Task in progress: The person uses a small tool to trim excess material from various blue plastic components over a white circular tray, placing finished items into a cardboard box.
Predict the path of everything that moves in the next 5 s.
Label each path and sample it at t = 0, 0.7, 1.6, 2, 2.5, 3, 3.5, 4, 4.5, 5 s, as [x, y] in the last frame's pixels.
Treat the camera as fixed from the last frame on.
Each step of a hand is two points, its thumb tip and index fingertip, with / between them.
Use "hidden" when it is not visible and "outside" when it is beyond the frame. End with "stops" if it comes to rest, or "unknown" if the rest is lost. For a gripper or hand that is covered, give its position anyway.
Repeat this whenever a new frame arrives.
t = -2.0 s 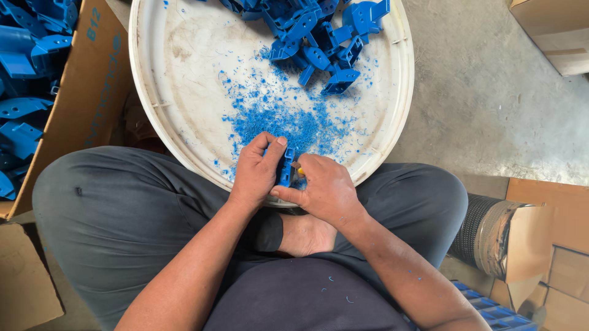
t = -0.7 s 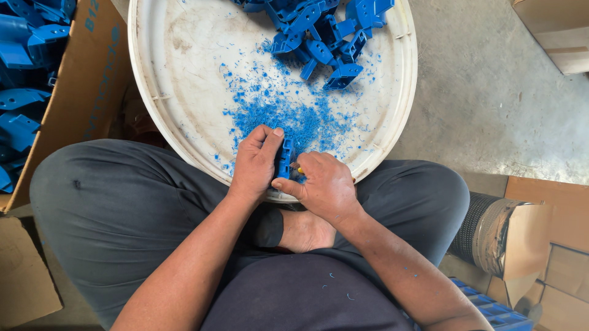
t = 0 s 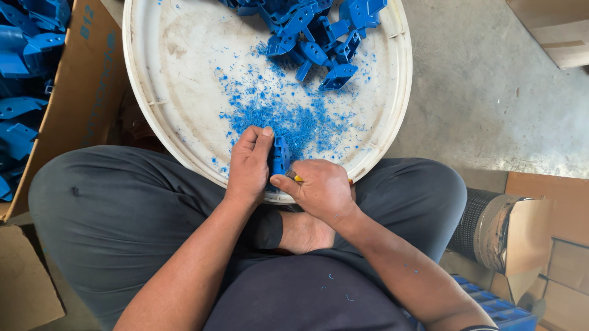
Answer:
blue plastic component: [280, 156] [279, 149] [279, 150] [283, 160] [285, 169] [283, 159] stops
yellow utility knife: [299, 178] [303, 163] [303, 170] [316, 150] [317, 159] [316, 166] [306, 159] stops
left hand: [268, 130]/[270, 146] [256, 131]/[265, 139] [256, 132]/[265, 140] [271, 132]/[276, 139] [281, 137]/[283, 148] [272, 128]/[274, 138] [279, 129]/[276, 135] [281, 128]/[279, 136] [281, 129]/[278, 137] [288, 133]/[280, 141]
right hand: [272, 183]/[302, 182] [279, 168]/[301, 169] [281, 166]/[299, 175] [311, 145]/[314, 148] [298, 152]/[308, 153] [293, 181]/[302, 160] [282, 178]/[298, 156] stops

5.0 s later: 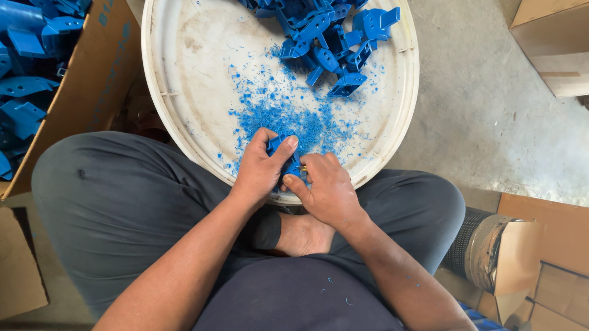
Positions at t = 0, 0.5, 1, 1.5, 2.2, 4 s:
blue plastic component: [289, 161] [288, 163] [291, 165] [290, 167] [292, 177] hidden
yellow utility knife: [306, 168] [315, 166] [311, 170] [316, 175] [317, 186] hidden
left hand: [294, 139]/[284, 146] [291, 137]/[281, 148] [302, 145]/[285, 152] [303, 148]/[287, 152] [306, 151]/[302, 159] [295, 88]/[292, 79]
right hand: [284, 180]/[300, 165] [288, 183]/[307, 164] [286, 189]/[306, 167] [288, 192]/[308, 178] [305, 191]/[300, 185] [304, 169]/[293, 162]

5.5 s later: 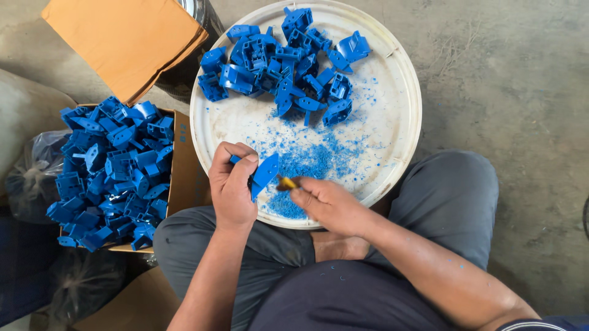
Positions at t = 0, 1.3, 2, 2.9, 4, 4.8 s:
blue plastic component: [261, 175] [262, 175] [266, 174] [264, 177] [258, 171] [279, 171]
yellow utility knife: [289, 183] [287, 189] [293, 176] [276, 200] [292, 177] [305, 167]
left hand: [253, 159]/[250, 161] [252, 161]/[248, 162] [258, 158]/[257, 151] [256, 162]/[249, 164] [247, 157]/[241, 160] [290, 184]/[280, 158]
right hand: [291, 195]/[287, 197] [288, 200]/[285, 187] [296, 186]/[295, 194] [283, 207]/[276, 217] [293, 189]/[287, 196] [295, 178]/[304, 182]

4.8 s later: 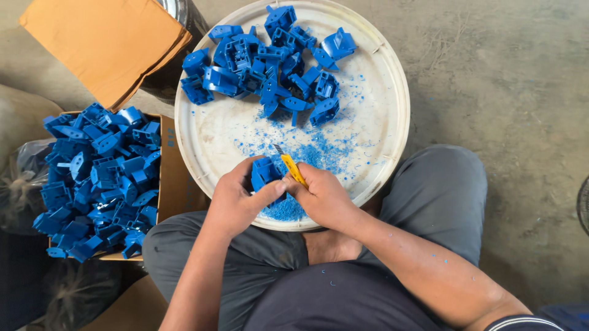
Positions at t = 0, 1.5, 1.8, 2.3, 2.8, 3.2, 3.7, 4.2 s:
blue plastic component: [267, 175] [251, 194] stops
yellow utility knife: [293, 169] [271, 197] [271, 192] [271, 194] [273, 187] [273, 183] [277, 188] [277, 188]
left hand: [278, 187]/[267, 161] [277, 216]/[270, 182] [282, 205]/[267, 179] [280, 208]/[265, 180] [286, 198]/[264, 174] [285, 198]/[260, 172] [277, 206]/[261, 173] [278, 205]/[262, 174]
right hand: [283, 181]/[292, 184] [277, 206]/[280, 191] [280, 200]/[278, 184] [278, 201]/[278, 189] [279, 196]/[276, 183] [280, 192]/[279, 185] stops

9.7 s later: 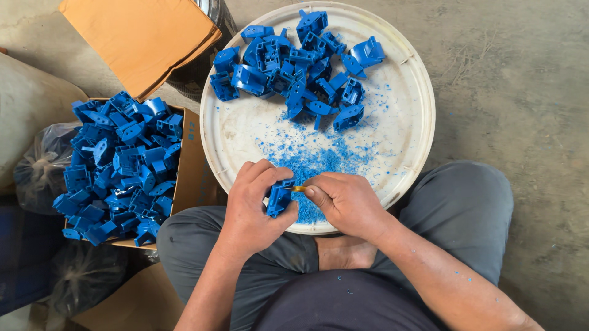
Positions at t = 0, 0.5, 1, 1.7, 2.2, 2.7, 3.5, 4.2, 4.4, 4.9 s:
left hand: [293, 204]/[290, 177] [293, 206]/[292, 179] [294, 204]/[285, 177] [306, 200]/[285, 172] [307, 201]/[289, 173] [310, 194]/[290, 169] [309, 200]/[290, 169] [311, 198]/[290, 170] [308, 197]/[289, 171] [300, 210]/[297, 179]
right hand: [305, 191]/[307, 191] [304, 192]/[307, 191] [302, 194]/[300, 179] [305, 185]/[311, 194] [306, 189]/[313, 197] [306, 184]/[310, 194] [308, 193]/[303, 174] [310, 194]/[304, 175] [308, 193]/[303, 182] [306, 198]/[299, 195]

